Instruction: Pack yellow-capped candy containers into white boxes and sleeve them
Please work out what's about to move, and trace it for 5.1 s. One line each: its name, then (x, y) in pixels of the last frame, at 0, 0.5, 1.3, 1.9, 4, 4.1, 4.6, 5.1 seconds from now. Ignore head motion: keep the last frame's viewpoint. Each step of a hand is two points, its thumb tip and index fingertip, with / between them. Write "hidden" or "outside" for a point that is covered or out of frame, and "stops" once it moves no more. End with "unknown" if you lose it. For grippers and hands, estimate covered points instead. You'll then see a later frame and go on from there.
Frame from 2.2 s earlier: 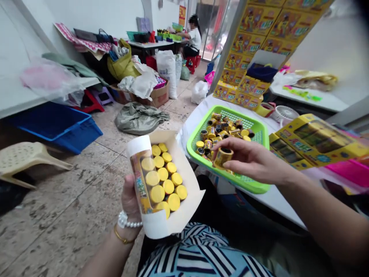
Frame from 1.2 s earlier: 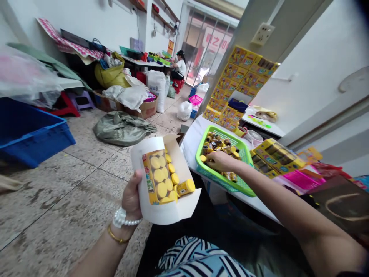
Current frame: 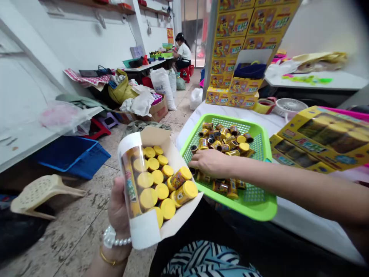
yellow and white windowed candy box: (157, 186) (176, 194) (157, 200) (156, 206) (152, 197) (150, 208) (152, 201) (153, 201)
yellow-capped candy container: (184, 193) (200, 194) (181, 202) (179, 206) (174, 203) (170, 211) (173, 198) (175, 202)
yellow-capped candy container: (179, 178) (192, 183) (176, 187) (175, 191) (168, 189) (166, 196) (169, 186) (170, 191)
yellow-capped candy container: hidden (188, 168) (169, 176) (170, 178) (162, 177) (161, 182) (163, 176) (164, 180)
yellow-capped candy container: hidden hidden (194, 158) (164, 167) (156, 166) (156, 170) (158, 166) (159, 171)
yellow-capped candy container: hidden hidden hidden hidden (150, 155) (150, 157) (151, 158) (153, 163)
left hand: (123, 177)/(143, 166) (132, 183)/(155, 168) (124, 190)/(142, 181) (125, 197)/(141, 189) (128, 198)/(141, 185) (123, 203)/(133, 193) (125, 196)/(136, 186) (121, 199)/(140, 181)
right hand: (200, 166)/(194, 168) (192, 168)/(183, 158) (193, 164)/(189, 157) (190, 144)/(188, 141) (168, 153)/(172, 151) (172, 150)/(174, 150) (199, 160)/(197, 161) (186, 173)/(180, 166)

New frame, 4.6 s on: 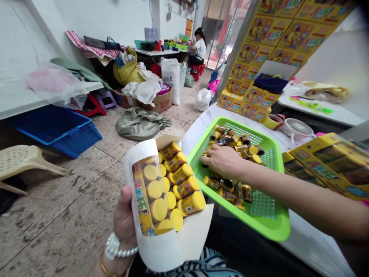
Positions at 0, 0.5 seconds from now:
right hand: (208, 162)/(205, 164) (212, 177)/(204, 167)

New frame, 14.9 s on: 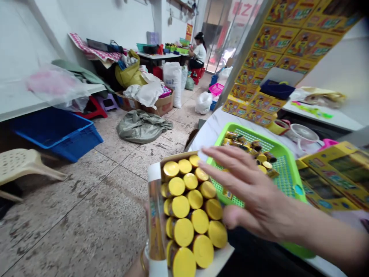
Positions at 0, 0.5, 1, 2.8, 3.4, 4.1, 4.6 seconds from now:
yellow and white windowed candy box: hidden hidden hidden (294, 216) (298, 219) (302, 222) (300, 224)
green plastic basket: (259, 178) (244, 161) (252, 133) stops
right hand: (222, 225)/(202, 166) (269, 213)/(267, 208) (307, 202)/(293, 173) (317, 210)/(301, 190) (316, 212)/(314, 193) (346, 271)/(340, 229) (349, 258)/(339, 229)

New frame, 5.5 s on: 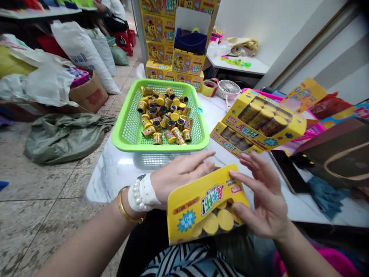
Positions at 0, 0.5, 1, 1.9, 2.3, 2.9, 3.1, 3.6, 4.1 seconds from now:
yellow and white windowed candy box: (208, 206) (210, 194) (214, 199) (212, 200) (210, 200) (210, 200) (208, 199) (212, 194) (212, 197)
left hand: (215, 163)/(223, 155) (210, 139)/(207, 146) (180, 261)/(183, 165) (190, 204)/(193, 177) (192, 206)/(196, 180) (201, 206)/(202, 170) (199, 201)/(201, 170) (193, 192)/(189, 165) (186, 190)/(186, 162)
right hand: (234, 203)/(241, 174) (227, 206)/(221, 171) (229, 221)/(225, 169) (235, 222)/(226, 177) (230, 226)/(221, 181) (228, 206)/(219, 173) (225, 199)/(217, 173) (225, 192)/(225, 171) (223, 181)/(226, 177)

